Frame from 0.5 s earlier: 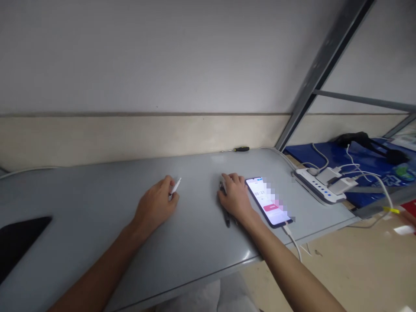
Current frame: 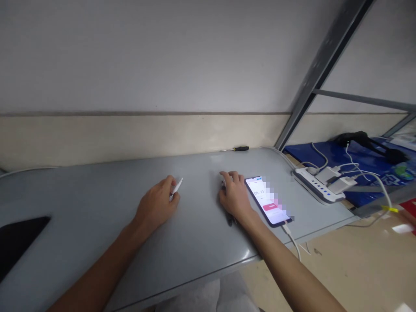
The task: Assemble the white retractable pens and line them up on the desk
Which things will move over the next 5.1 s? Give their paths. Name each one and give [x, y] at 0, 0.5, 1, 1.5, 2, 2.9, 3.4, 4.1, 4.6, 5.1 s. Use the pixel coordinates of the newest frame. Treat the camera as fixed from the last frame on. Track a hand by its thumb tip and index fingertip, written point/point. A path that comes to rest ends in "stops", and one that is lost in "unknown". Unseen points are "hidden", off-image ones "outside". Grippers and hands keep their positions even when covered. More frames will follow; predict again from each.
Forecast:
white retractable pen: [174, 192] [175, 192] [176, 191] [181, 190] [199, 192] [201, 188] [203, 191] [202, 194] stops
left hand: [175, 193]/[175, 191] [175, 194]/[176, 191] [175, 194]/[177, 191] [181, 193]/[181, 186] [193, 195]/[192, 190] [187, 190]/[187, 198] [190, 194]/[191, 199] [191, 198]/[190, 206] stops
right hand: [227, 191]/[221, 174] [221, 190]/[219, 176] [220, 191]/[222, 177] [211, 191]/[212, 177] [209, 186]/[211, 197] [209, 187]/[207, 185] [209, 189]/[208, 191] [210, 195]/[205, 189] [216, 193]/[209, 195] [211, 196]/[206, 196]

